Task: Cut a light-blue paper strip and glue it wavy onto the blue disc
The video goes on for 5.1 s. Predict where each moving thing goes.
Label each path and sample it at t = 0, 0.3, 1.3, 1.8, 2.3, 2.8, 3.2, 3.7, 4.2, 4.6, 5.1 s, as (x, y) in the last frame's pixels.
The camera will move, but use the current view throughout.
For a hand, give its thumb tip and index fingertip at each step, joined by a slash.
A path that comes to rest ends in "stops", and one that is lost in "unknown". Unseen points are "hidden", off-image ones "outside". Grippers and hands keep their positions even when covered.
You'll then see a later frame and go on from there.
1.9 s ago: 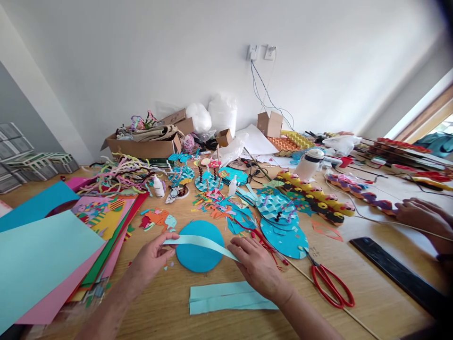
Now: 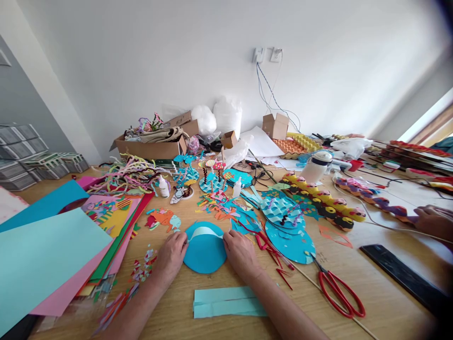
light-blue paper strip: (205, 230) (205, 233) (201, 236) (202, 245) (197, 250) (200, 250) (201, 245) (196, 244) (194, 252) stops
left hand: (185, 242)/(187, 247) (185, 244)/(188, 249) (179, 242)/(185, 236) (193, 256)/(198, 240) (169, 266)/(180, 257) (181, 267)/(188, 253) (177, 264)/(188, 257) (161, 250)/(167, 254) (164, 249)/(172, 243) (173, 247)/(178, 242) (177, 242)/(178, 242)

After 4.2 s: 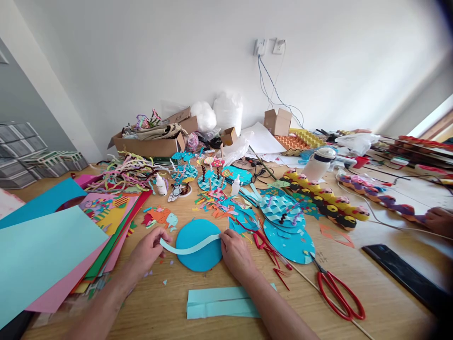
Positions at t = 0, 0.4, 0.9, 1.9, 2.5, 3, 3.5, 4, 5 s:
light-blue paper strip: (189, 250) (190, 250) (190, 247) (184, 245) (188, 245) (137, 249) (164, 244) (167, 281) (147, 313)
translucent white glue bottle: (236, 186) (236, 186) (236, 186) (236, 186) (236, 186) (236, 186) (236, 185) (224, 199) (194, 224)
left hand: (159, 247)/(167, 241) (168, 245)/(173, 241) (172, 240)/(172, 240) (160, 249)/(156, 251) (172, 248)/(175, 252) (160, 245)/(155, 269) (181, 259)/(182, 255) (171, 276)/(190, 266) (171, 280)/(194, 266)
right hand: (222, 238)/(218, 243) (224, 239)/(219, 243) (227, 243)/(218, 243) (221, 240)/(219, 243) (229, 249)/(219, 242) (237, 194)/(239, 192) (233, 187)/(236, 186) (222, 207)/(224, 205) (196, 229)/(206, 217)

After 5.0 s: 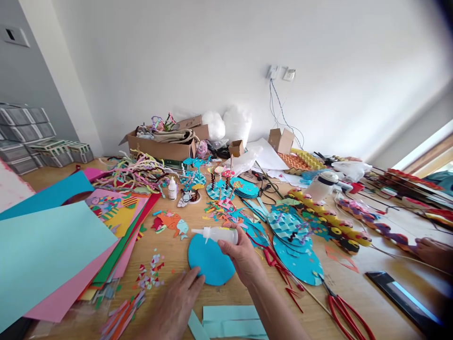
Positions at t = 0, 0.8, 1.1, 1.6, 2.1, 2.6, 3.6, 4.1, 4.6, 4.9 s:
translucent white glue bottle: (221, 235) (231, 233) (229, 231) (216, 235) (205, 237) (199, 241) (194, 243) (195, 238) stops
left hand: (182, 293)/(204, 278) (181, 302)/(205, 279) (181, 302)/(204, 279) (183, 296)/(204, 279) (186, 293)/(203, 279) (186, 293)/(202, 280) (187, 290)/(203, 276) (183, 292)/(203, 276) stops
right hand: (220, 240)/(226, 228) (229, 239)/(234, 233) (233, 229)/(227, 229) (208, 243)/(212, 232) (199, 244)/(204, 241) (194, 249)/(199, 244) (189, 251)/(191, 243) (190, 246)/(193, 237) (189, 245)/(196, 238) (192, 243)/(197, 236)

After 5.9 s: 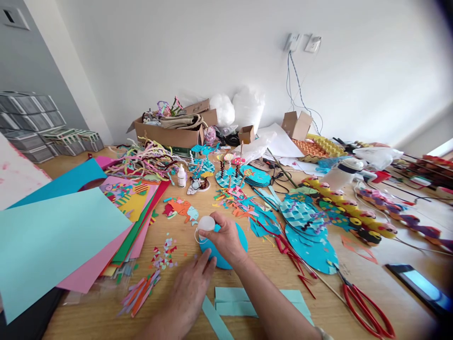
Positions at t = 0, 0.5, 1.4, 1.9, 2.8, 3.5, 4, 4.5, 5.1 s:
right hand: (199, 229)/(208, 230) (197, 241)/(196, 229) (198, 237)/(199, 230) (197, 235)/(198, 225) (199, 229)/(202, 225) stops

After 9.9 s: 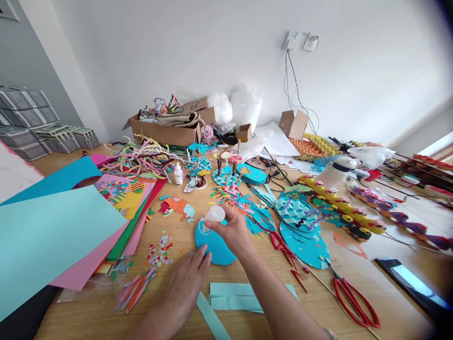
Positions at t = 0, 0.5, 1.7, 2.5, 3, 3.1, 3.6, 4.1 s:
translucent white glue bottle: (214, 216) (240, 217) (252, 216) (248, 216) (248, 216) (247, 214) (249, 218) (250, 214)
left hand: (190, 271)/(210, 256) (186, 273)/(212, 254) (218, 263)/(234, 253) stops
right hand: (203, 222)/(209, 218) (232, 222)/(236, 218) (243, 221)/(247, 218) (240, 218)/(244, 217) (241, 218)/(244, 219) (240, 217)/(243, 217) (241, 221)/(245, 219) (242, 219)/(244, 214)

